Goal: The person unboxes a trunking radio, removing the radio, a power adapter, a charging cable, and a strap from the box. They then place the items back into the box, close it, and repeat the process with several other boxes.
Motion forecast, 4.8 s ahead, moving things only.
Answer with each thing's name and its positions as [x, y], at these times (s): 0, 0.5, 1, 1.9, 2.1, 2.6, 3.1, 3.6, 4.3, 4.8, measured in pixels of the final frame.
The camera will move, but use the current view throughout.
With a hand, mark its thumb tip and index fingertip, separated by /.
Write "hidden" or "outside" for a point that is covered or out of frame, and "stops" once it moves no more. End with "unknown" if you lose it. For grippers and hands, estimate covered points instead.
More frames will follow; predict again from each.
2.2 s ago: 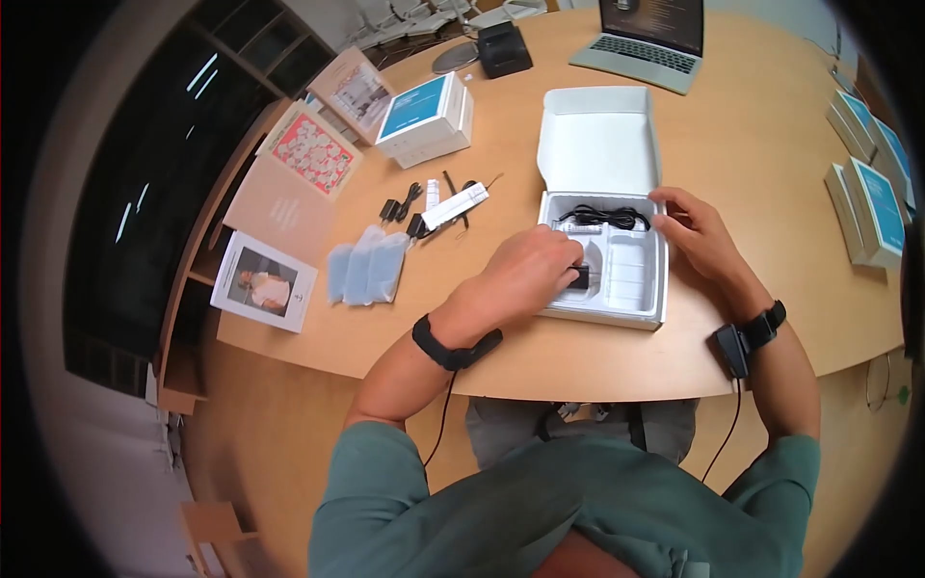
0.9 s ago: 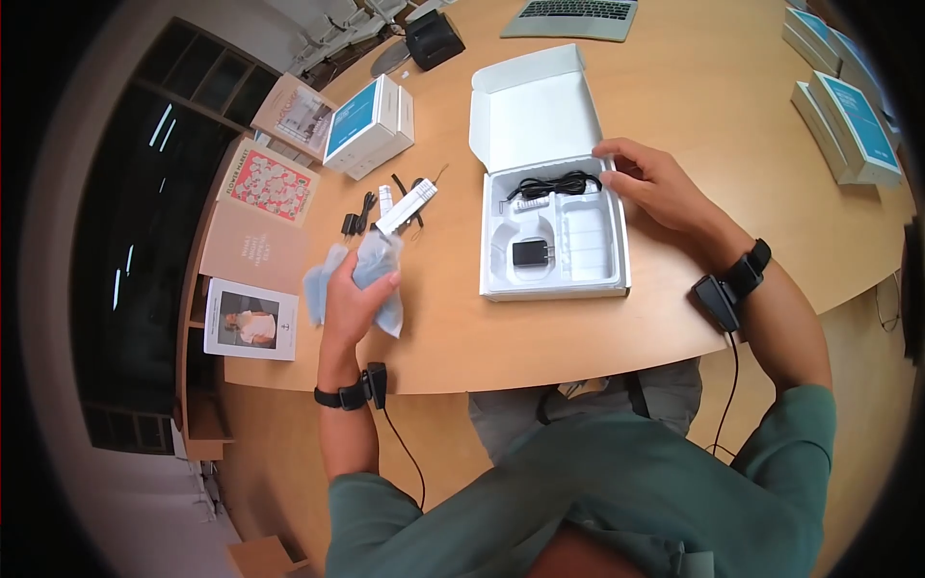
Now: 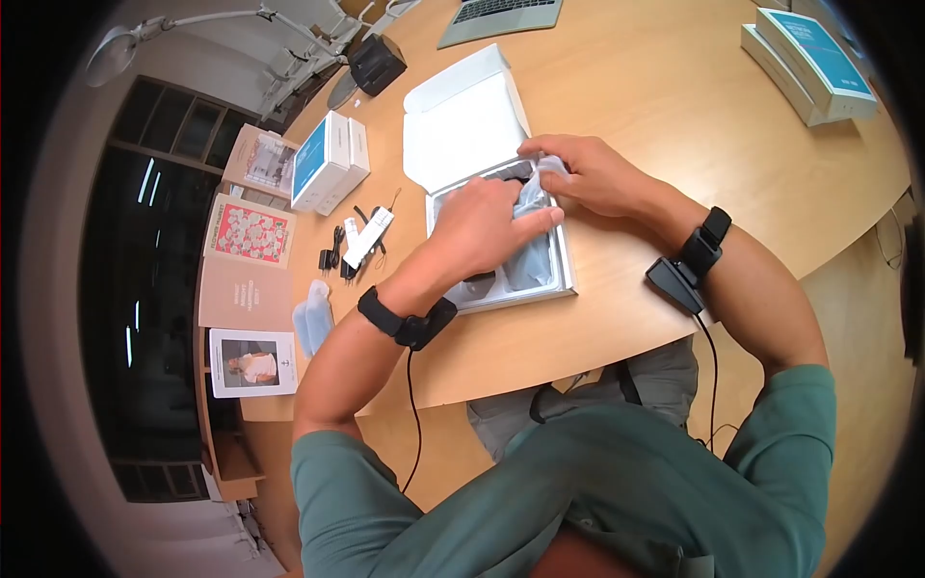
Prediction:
white and teal radio box: [491, 217] [491, 217] [497, 220] [490, 228] [491, 234] [496, 249] [496, 214] [495, 201] [478, 185] [478, 177]
left hand: [556, 215]/[513, 210] [541, 228]/[528, 199] [392, 146]/[409, 145] [417, 234]/[407, 193] [416, 244]/[407, 200] [419, 249]/[421, 208] [443, 220]/[427, 182] [465, 219]/[444, 166] [503, 262]/[519, 246] [386, 222]/[392, 183]
right hand: [542, 175]/[525, 151] [536, 176]/[526, 155] [535, 175]/[519, 115] [532, 187]/[522, 155] [545, 193]/[545, 176] [533, 194]/[520, 170] [529, 172]/[537, 125] [520, 175]/[514, 133] [515, 152]/[518, 134] [528, 135]/[533, 125]

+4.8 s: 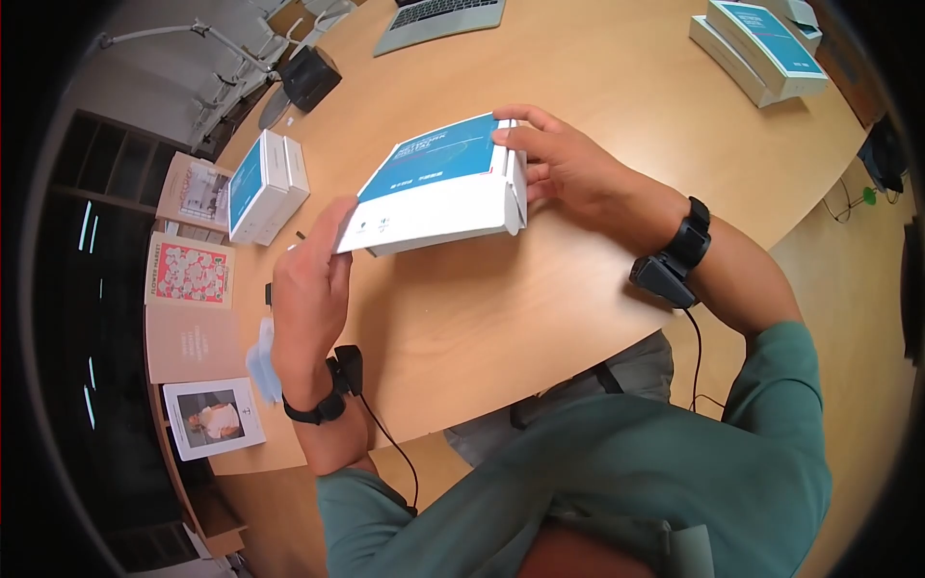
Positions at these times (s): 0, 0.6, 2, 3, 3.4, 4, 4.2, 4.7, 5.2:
white and teal radio box: [437, 185] [439, 183] [443, 178] [428, 180] [383, 209] [341, 253] [327, 258] [317, 269] [339, 257]
left hand: [341, 245]/[345, 200] [377, 251]/[367, 198] [466, 261]/[486, 238] [351, 203]/[370, 170] [382, 244]/[345, 179] [358, 256]/[338, 205] [314, 235]/[310, 208] [288, 236]/[301, 217] [290, 234]/[305, 215]
right hand: [497, 134]/[492, 125] [500, 129]/[500, 118] [478, 167]/[495, 126] [502, 138]/[504, 110] [503, 121]/[475, 118] [498, 198]/[488, 89] [495, 205]/[484, 90] [484, 233]/[464, 103] [486, 235]/[459, 98]

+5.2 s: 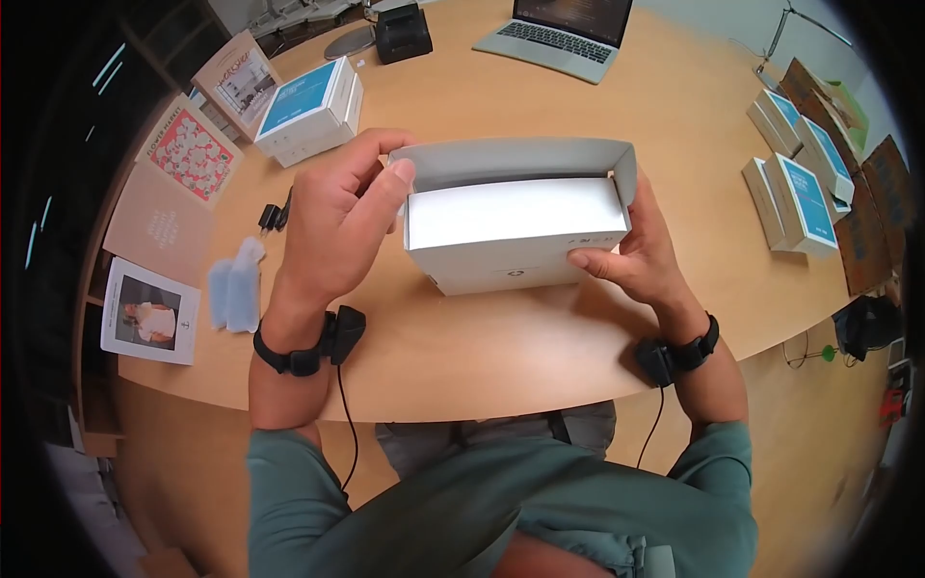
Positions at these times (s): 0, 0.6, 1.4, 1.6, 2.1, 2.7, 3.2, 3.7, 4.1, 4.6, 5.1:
white and teal radio box: [516, 221] [515, 218] [518, 225] [519, 221] [514, 176] [477, 110] [397, 89] stops
white and teal radio box: [802, 204] [802, 204] [802, 204] [802, 204] [802, 204] [802, 204] [802, 204] [802, 204] [802, 204] [804, 203] [629, 150]
left hand: [404, 166]/[417, 157] [405, 157]/[415, 146] [421, 221]/[424, 188] [430, 226]/[440, 181] [450, 229]/[460, 199] [474, 148]/[524, 115] [381, 133]/[423, 88] [504, 244]/[523, 218] [500, 244]/[516, 222] [497, 245]/[509, 227] [525, 169]/[507, 130]
right hand: [568, 262]/[598, 142] [569, 258]/[601, 141] [574, 254]/[597, 173] [578, 248]/[599, 174] [577, 243]/[561, 198] [572, 209]/[568, 194] [566, 213]/[563, 204] [651, 173]/[656, 143] [833, 242]/[828, 258] [820, 225]/[809, 232] [672, 203]/[667, 186]

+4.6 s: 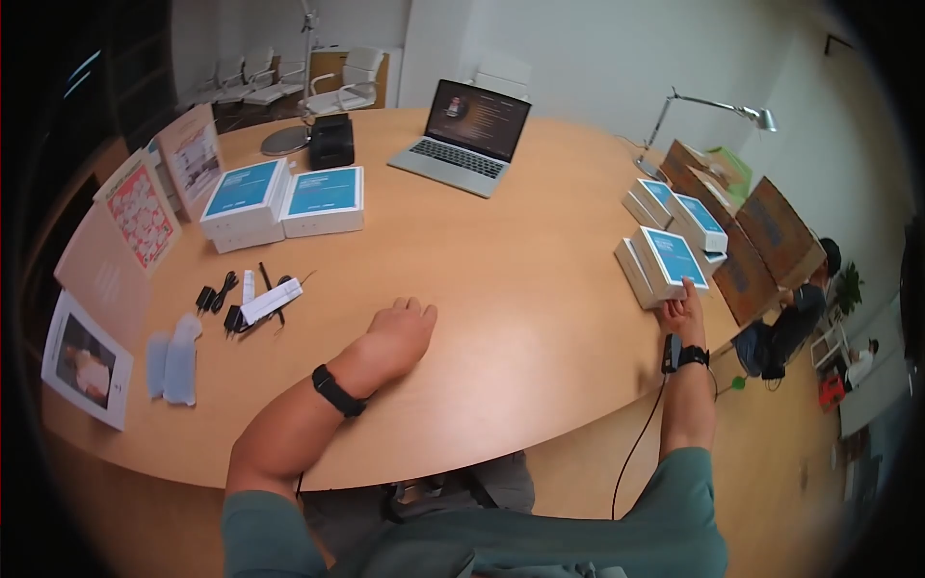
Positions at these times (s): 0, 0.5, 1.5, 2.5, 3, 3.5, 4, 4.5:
white and teal radio box: [671, 263] [512, 251] [432, 279] [435, 323] [424, 330] stops
white label strip: [272, 301] [272, 301] [272, 301] [272, 301] [272, 301] [283, 294] [396, 287] [439, 296]
black wrist strap: [262, 319] [262, 319] [262, 319] [262, 319] [262, 319] [313, 311] [386, 300] [438, 307]
left hand: [413, 332]/[421, 317] [438, 271]/[422, 242] [411, 314]/[426, 296] [357, 202]/[343, 177] [384, 279]/[380, 274] [280, 296]/[272, 289] [386, 292]/[387, 283] [426, 300]/[427, 291]
right hand: [685, 276]/[678, 284] [546, 286]/[542, 274] [499, 271]/[478, 275] [469, 319]/[461, 264] [464, 317]/[457, 278] [466, 314]/[462, 282] [476, 300]/[478, 272] [466, 301]/[462, 296]

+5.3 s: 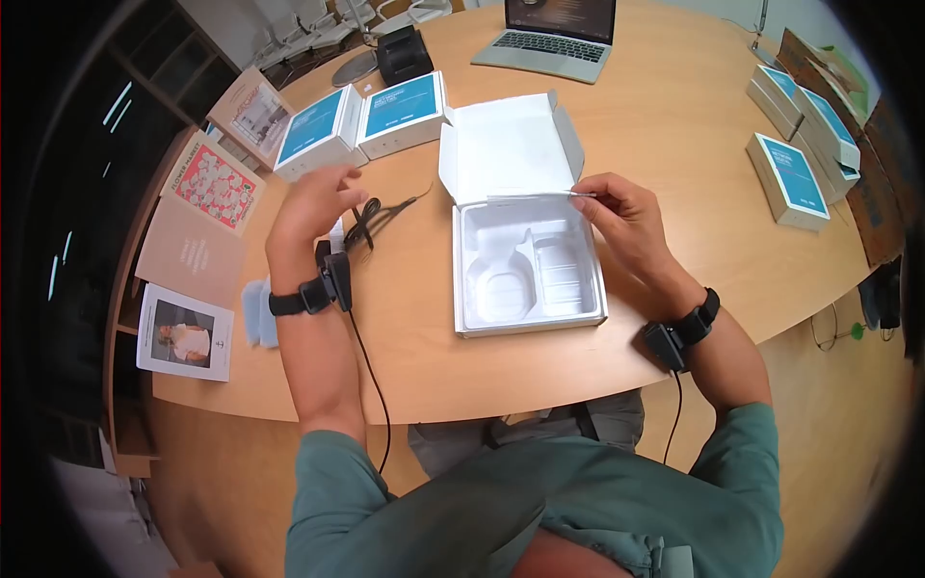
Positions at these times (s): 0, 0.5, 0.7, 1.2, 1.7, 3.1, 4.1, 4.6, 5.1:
white label strip: [538, 195] [539, 200] [530, 223] [516, 229] [509, 234] [509, 234] [509, 234] [509, 234] hidden
black wrist strap: [387, 215] [387, 215] [387, 215] [387, 215] [371, 233] [517, 227] [482, 237] stops
coiled black charging cable: [363, 221] [363, 221] [363, 221] [363, 221] [363, 221] [363, 221] [363, 221] [457, 171] [531, 220]
left hand: [364, 193]/[363, 188] [505, 213]/[508, 204] [497, 222]/[495, 219] [406, 194]/[404, 185] [386, 197]/[382, 199] [480, 218]/[479, 217] [353, 221]/[345, 217] [430, 192]/[429, 180] [504, 234]/[504, 234]
right hand: [576, 201]/[572, 194] [572, 212]/[568, 201] [566, 231]/[561, 211] [559, 246]/[558, 228] [569, 227]/[565, 219] [569, 217]/[562, 209] [563, 229]/[560, 212] [570, 228]/[557, 199] [562, 263]/[547, 230]

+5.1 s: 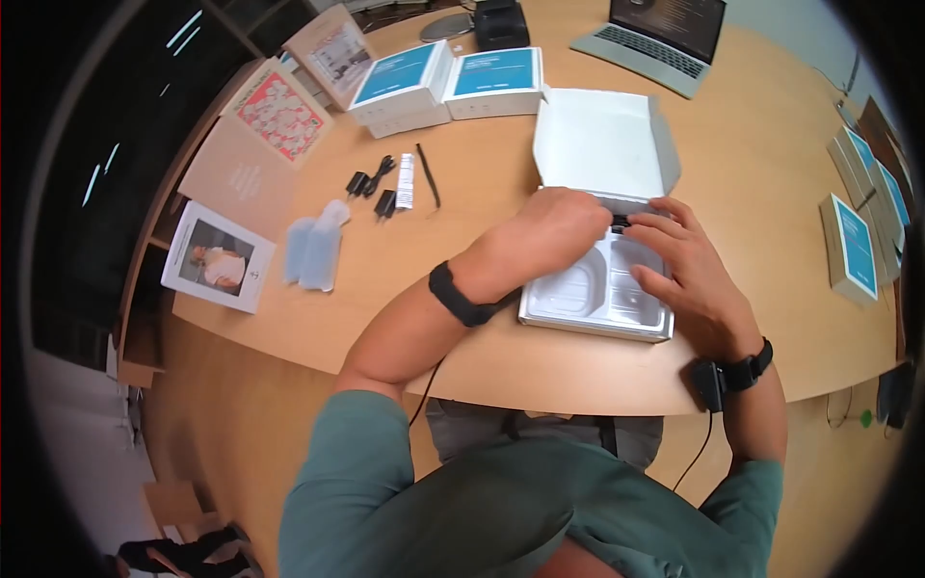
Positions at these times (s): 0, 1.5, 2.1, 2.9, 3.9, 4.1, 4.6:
coiled black charging cable: [619, 221] [600, 225] stops
radio in translucent bag: [322, 250] [322, 250] [353, 257] [621, 257] [632, 288] stops
left hand: [588, 228]/[586, 228] [475, 247]/[477, 228] [367, 266]/[350, 230] [662, 271]/[658, 216] [641, 256]/[636, 230] [550, 127]/[547, 122] [537, 190]/[543, 151]
right hand: [641, 273]/[632, 235] [651, 258]/[643, 228] [651, 256]/[645, 226] [658, 248]/[666, 246] [681, 233]/[666, 216] [680, 211]/[670, 195] [678, 222]/[669, 182]

